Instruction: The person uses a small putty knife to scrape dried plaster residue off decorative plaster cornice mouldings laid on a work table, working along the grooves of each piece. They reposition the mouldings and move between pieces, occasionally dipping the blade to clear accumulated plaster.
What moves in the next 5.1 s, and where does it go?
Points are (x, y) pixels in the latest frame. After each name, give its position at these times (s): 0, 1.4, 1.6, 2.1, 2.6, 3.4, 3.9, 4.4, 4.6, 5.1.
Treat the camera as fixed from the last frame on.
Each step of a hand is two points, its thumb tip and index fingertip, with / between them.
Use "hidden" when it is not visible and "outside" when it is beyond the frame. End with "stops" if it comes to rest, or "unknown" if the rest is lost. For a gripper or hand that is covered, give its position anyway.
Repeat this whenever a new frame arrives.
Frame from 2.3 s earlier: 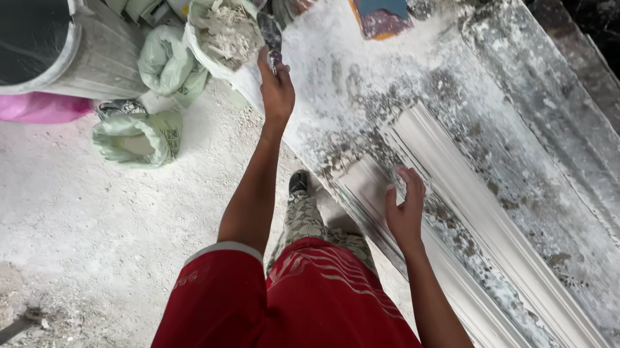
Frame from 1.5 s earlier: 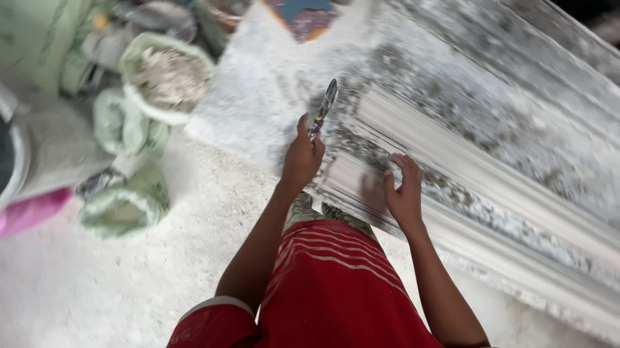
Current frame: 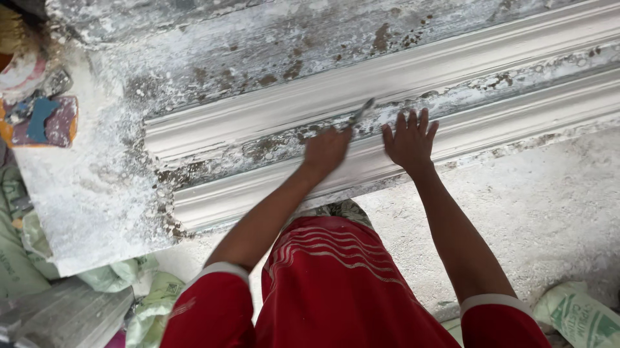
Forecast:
small putty knife with purple handle: (353, 120) (494, 75) (520, 71) (575, 57) outside outside outside outside outside outside
left hand: (346, 138)/(350, 130) (485, 98)/(485, 87) (504, 101)/(509, 81) (562, 84)/(565, 69) (610, 68)/(617, 56) outside outside outside outside outside
right hand: (384, 125)/(400, 111) (513, 100)/(517, 88) (538, 97)/(539, 85) (586, 90)/(590, 76) outside outside outside outside outside outside

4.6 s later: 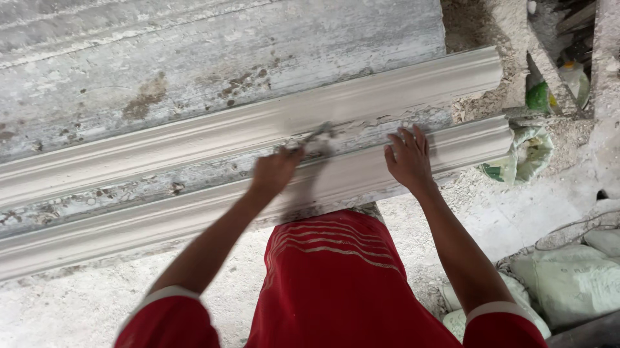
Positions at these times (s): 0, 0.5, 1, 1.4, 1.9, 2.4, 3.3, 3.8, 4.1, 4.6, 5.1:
small putty knife with purple handle: (310, 138) (357, 127) (381, 119) (411, 111) (435, 107) (493, 45) (398, 72) (323, 157) (256, 230) (133, 334) outside
left hand: (297, 156)/(303, 145) (347, 144)/(351, 134) (372, 139)/(373, 130) (399, 130)/(405, 118) (424, 127)/(429, 114) (472, 55)/(499, 32) (396, 94)/(388, 83) (331, 176)/(316, 164) (268, 244)/(256, 235) (145, 340)/(135, 332) outside
right hand: (388, 148)/(390, 137) (435, 135)/(436, 124) (443, 127)/(444, 117) (450, 125)/(452, 115) (475, 120)/(477, 110) (494, 118)/(498, 108) (470, 116)/(470, 103) (393, 141)/(388, 130) (291, 190)/(283, 178) (160, 287)/(168, 276) (27, 318)/(38, 309)

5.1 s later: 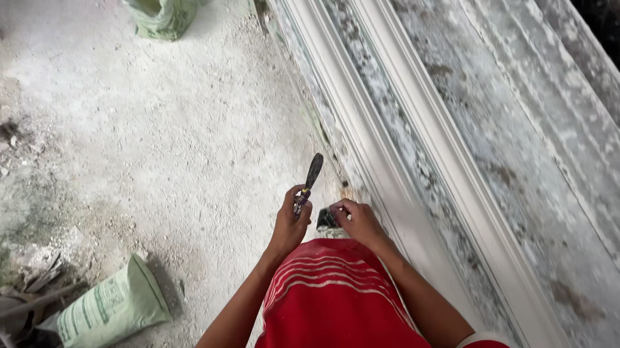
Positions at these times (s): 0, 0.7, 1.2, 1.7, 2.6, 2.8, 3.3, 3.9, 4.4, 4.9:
small putty knife with purple handle: (307, 188) (280, 46) outside outside outside outside outside outside outside outside
left hand: (309, 203)/(303, 187) (275, 55)/(276, 52) outside outside outside outside outside outside outside outside
right hand: (331, 209)/(331, 209) (304, 74)/(307, 71) (295, 7)/(300, 4) outside outside outside outside outside outside outside

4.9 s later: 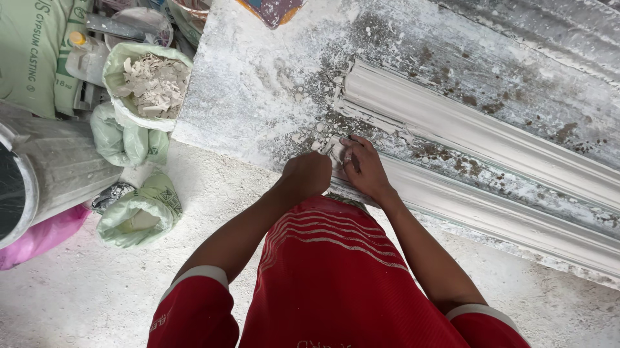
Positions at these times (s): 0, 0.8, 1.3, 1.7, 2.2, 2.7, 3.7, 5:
small putty knife with purple handle: (325, 152) (333, 143) (299, 154) (285, 182) (296, 165) (303, 147) (174, 90) (331, 109)
left hand: (321, 174)/(319, 177) (332, 163)/(326, 162) (293, 161)/(296, 155) (278, 206)/(285, 188) (290, 184)/(300, 167) (299, 165)/(304, 150) (173, 93)/(166, 83) (322, 132)/(319, 115)
right hand: (349, 163)/(344, 148) (347, 162)/(345, 149) (352, 159)/(349, 150) (353, 158)/(352, 152) (354, 156)/(354, 152) (352, 155)/(353, 152) (324, 143)/(322, 139) (396, 143)/(396, 130)

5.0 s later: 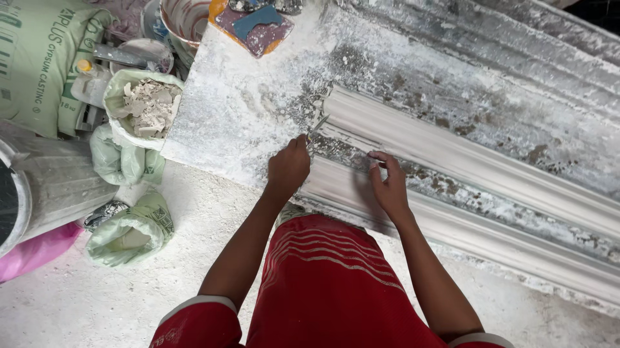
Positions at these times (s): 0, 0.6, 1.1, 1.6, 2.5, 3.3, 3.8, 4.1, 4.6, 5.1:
small putty knife with purple handle: (312, 131) (317, 131) (293, 146) (315, 134) (319, 128) (325, 118) (320, 108) (317, 101) (327, 105) (293, 109)
left hand: (303, 153)/(301, 138) (312, 147)/(308, 144) (292, 161)/(286, 149) (307, 158)/(303, 142) (312, 151)/(309, 142) (320, 138)/(317, 137) (336, 108)/(331, 110) (315, 94)/(307, 101) (325, 122)/(321, 109) (285, 128)/(291, 112)
right hand: (372, 163)/(373, 152) (350, 132)/(345, 115) (323, 126)/(322, 113) (338, 118)/(344, 116) (347, 124)/(345, 115) (342, 120)/(342, 111) (339, 121)/(342, 114) (339, 116)/(342, 114) (339, 120)/(342, 119) (339, 121)/(344, 121)

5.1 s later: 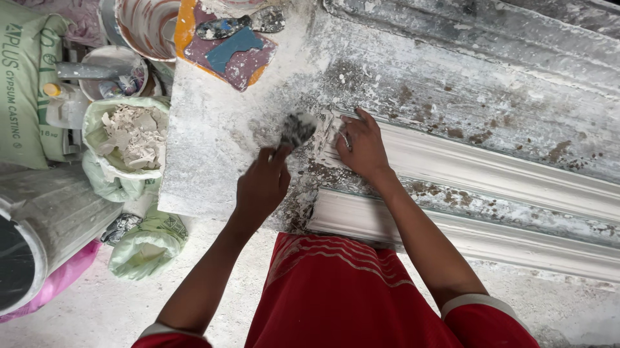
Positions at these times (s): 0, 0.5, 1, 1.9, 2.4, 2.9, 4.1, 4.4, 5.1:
small putty knife with purple handle: (289, 143) (297, 153) (303, 143) (258, 137) (181, 129) (272, 115) (299, 121) (251, 129) (165, 108)
left hand: (283, 165)/(287, 147) (292, 172)/(294, 156) (303, 166)/(303, 150) (262, 154)/(252, 141) (169, 128)/(181, 122) (275, 131)/(259, 115) (296, 139)/(297, 125) (254, 149)/(248, 139) (169, 112)/(164, 112)
right hand: (341, 139)/(346, 137) (342, 137)/(347, 135) (343, 135)/(349, 135) (329, 136)/(332, 122) (292, 160)/(288, 150) (333, 163)/(330, 155) (328, 112)/(312, 96) (302, 120)/(282, 108) (309, 137)/(294, 129)

